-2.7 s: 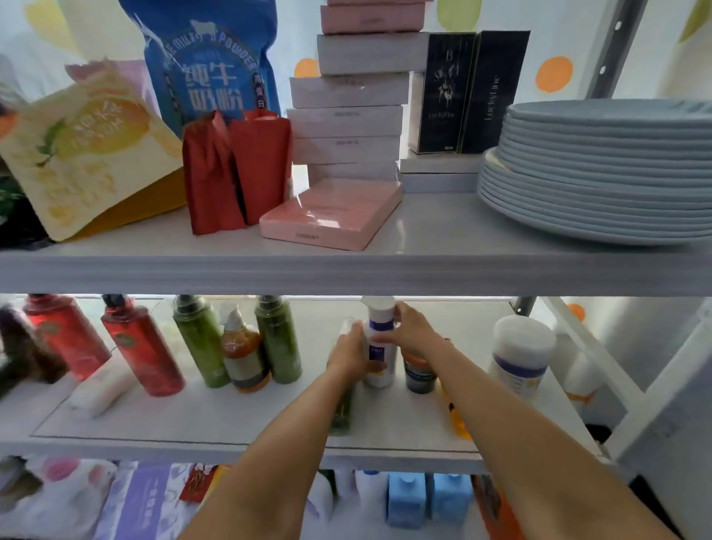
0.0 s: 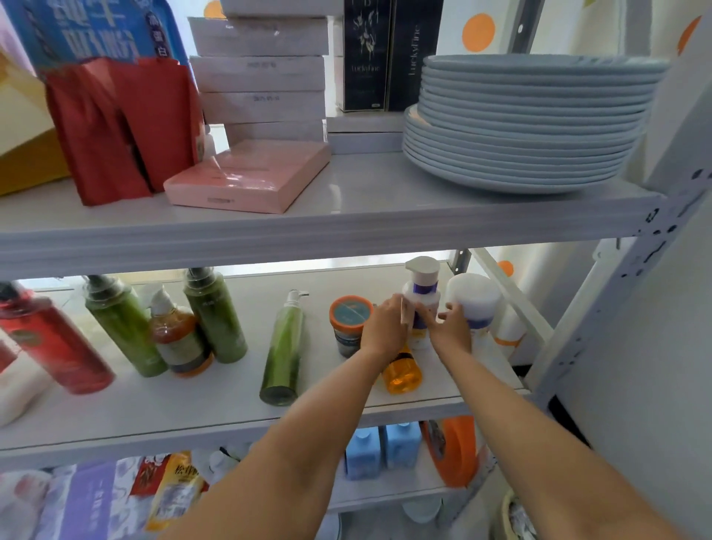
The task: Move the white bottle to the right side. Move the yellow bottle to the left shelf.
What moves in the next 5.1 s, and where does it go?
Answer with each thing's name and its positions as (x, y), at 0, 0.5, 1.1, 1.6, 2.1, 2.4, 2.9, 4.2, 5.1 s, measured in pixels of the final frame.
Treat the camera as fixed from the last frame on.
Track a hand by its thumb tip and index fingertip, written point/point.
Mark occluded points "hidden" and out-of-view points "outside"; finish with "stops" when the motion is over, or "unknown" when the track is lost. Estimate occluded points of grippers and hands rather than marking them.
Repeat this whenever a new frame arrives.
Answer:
yellow bottle with black cap: (402, 369) (384, 354) (373, 348) (290, 390) (116, 389) (11, 402) outside outside outside

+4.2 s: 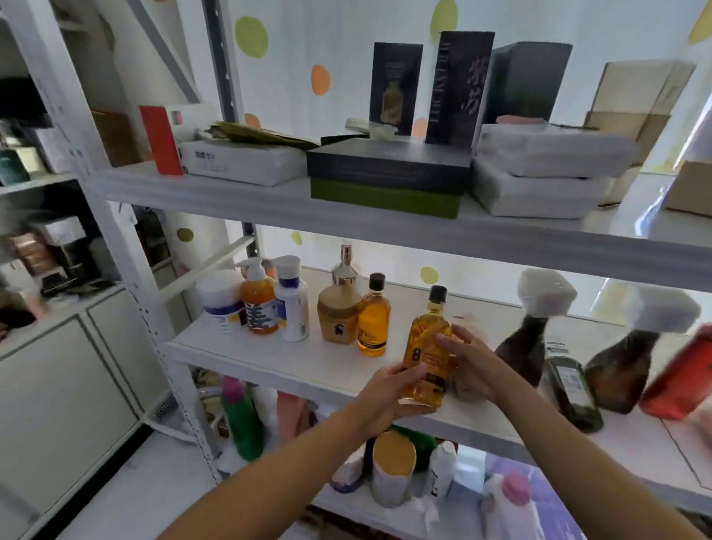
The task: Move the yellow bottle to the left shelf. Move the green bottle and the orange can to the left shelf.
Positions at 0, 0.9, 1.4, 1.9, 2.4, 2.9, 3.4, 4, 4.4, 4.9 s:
yellow bottle with black cap: (427, 353) (403, 336) (400, 337) (399, 347) stops
left hand: (428, 369)/(431, 368) (414, 362)/(393, 346) (406, 351)/(380, 345) (547, 459)/(522, 370) outside outside outside outside outside outside
right hand: (432, 339)/(428, 327) (401, 319)/(409, 326) (415, 341)/(427, 328) (543, 445)/(556, 395) outside outside outside outside outside outside

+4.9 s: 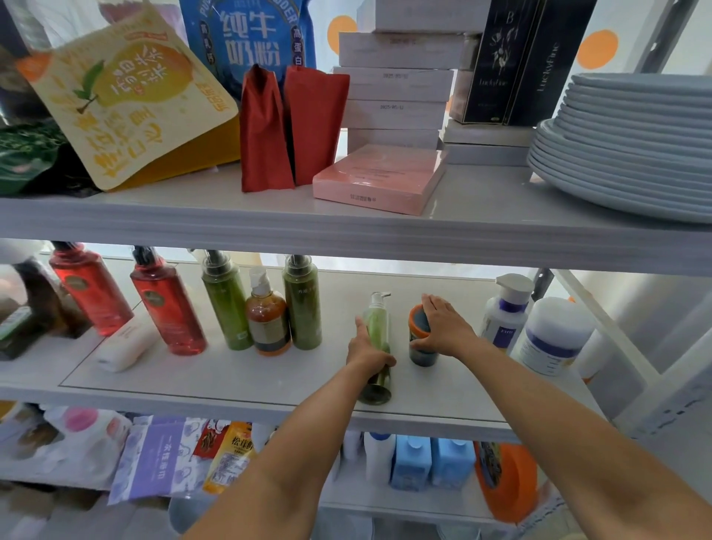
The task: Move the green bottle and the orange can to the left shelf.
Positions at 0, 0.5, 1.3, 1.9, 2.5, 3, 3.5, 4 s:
light green bottle with white pump: (376, 350) (342, 344) (333, 338) (333, 338) (333, 338) hidden hidden hidden
dark can with orange lid: (423, 335) (428, 336) (416, 332) (356, 340) (15, 413) outside outside outside
left hand: (395, 361)/(356, 317) (360, 356)/(329, 314) (428, 366)/(410, 332) (374, 364)/(365, 340) (98, 422)/(88, 409) outside outside outside
right hand: (406, 345)/(424, 290) (386, 336)/(405, 284) (405, 345)/(421, 304) (350, 332)/(359, 297) (40, 399)/(60, 354) outside outside outside

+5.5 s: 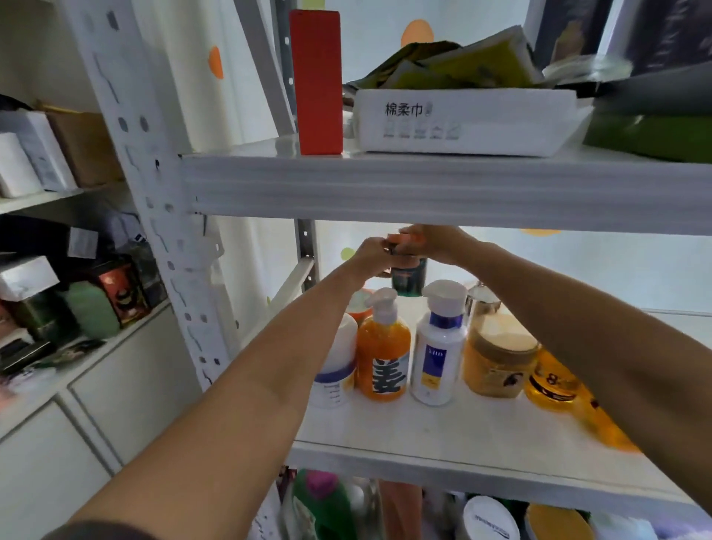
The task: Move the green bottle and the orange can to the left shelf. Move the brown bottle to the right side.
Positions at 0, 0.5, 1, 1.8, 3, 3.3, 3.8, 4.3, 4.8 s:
dark can with orange lid: (407, 266) (419, 291) (400, 298) (400, 298) hidden hidden hidden hidden hidden
left hand: (415, 265)/(402, 254) (418, 294)/(400, 265) (396, 295)/(391, 276) (470, 328)/(445, 267) outside outside outside outside outside
right hand: (394, 239)/(389, 238) (410, 277)/(407, 265) (406, 297)/(400, 278) (547, 328)/(559, 291) outside outside outside outside outside

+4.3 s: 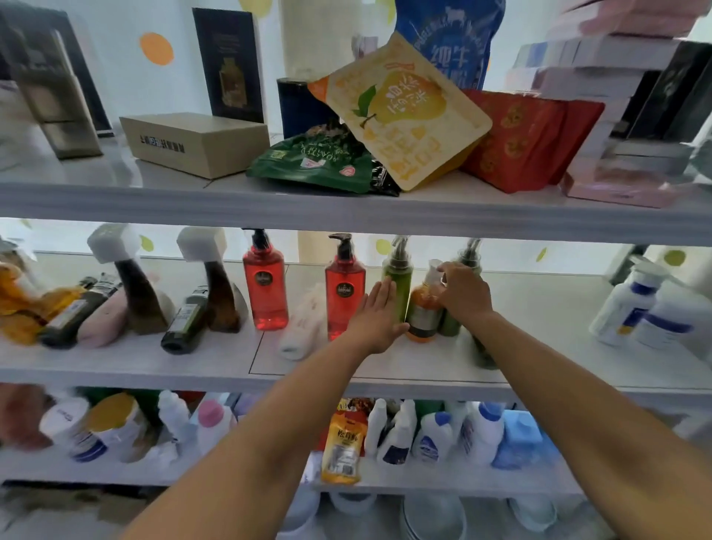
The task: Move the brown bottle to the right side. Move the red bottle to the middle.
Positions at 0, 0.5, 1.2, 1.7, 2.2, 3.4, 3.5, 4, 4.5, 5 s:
brown pump bottle: (425, 308) (425, 308) (426, 310) (444, 344) (552, 341) (567, 328) stops
left hand: (407, 323)/(390, 279) (381, 328)/(363, 285) (387, 331)/(370, 287) (448, 344)/(432, 293) (585, 331)/(566, 308) (517, 356)/(493, 299) (487, 359)/(461, 302) (358, 366)/(327, 312) (302, 353)/(276, 305) (291, 355)/(285, 311)
right hand: (436, 275)/(438, 269) (432, 280)/(431, 266) (432, 282)/(440, 265) (458, 306)/(464, 301) (583, 291)/(584, 286) (548, 386)/(552, 361) (507, 374)/(506, 345) (366, 356)/(363, 319) (294, 363)/(314, 327) (285, 360)/(301, 335)

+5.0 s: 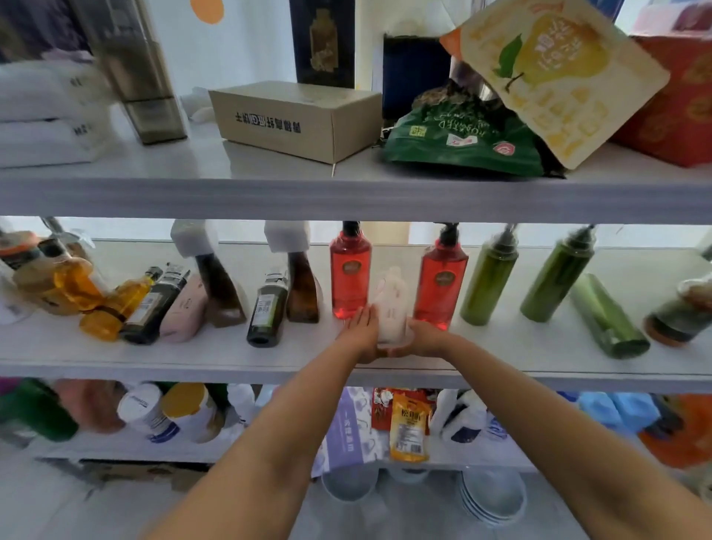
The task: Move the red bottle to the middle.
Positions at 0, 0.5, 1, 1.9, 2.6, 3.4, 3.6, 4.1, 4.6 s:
red pump bottle: (350, 274) (350, 274) (350, 273) (354, 264) (398, 300) (422, 308) (417, 301) (387, 297) (389, 281)
pale pinkish-white bottle: (390, 308) (390, 308) (390, 308) (390, 308) (387, 307) (384, 305) (375, 301) (339, 295) (341, 312)
left hand: (382, 347)/(369, 301) (367, 315)/(341, 288) (355, 291)/(336, 269) (359, 275)/(343, 256) (398, 302)/(385, 287) (392, 341)/(406, 326) (374, 334)/(392, 320) (352, 333)/(354, 315) (380, 293)/(377, 272)
right hand: (388, 357)/(395, 328) (368, 325)/(389, 297) (355, 306)/(375, 271) (368, 292)/(370, 264) (394, 323)/(401, 306) (420, 334)/(429, 309) (415, 330)/(423, 305) (387, 328)/(396, 305) (380, 303)/(385, 278)

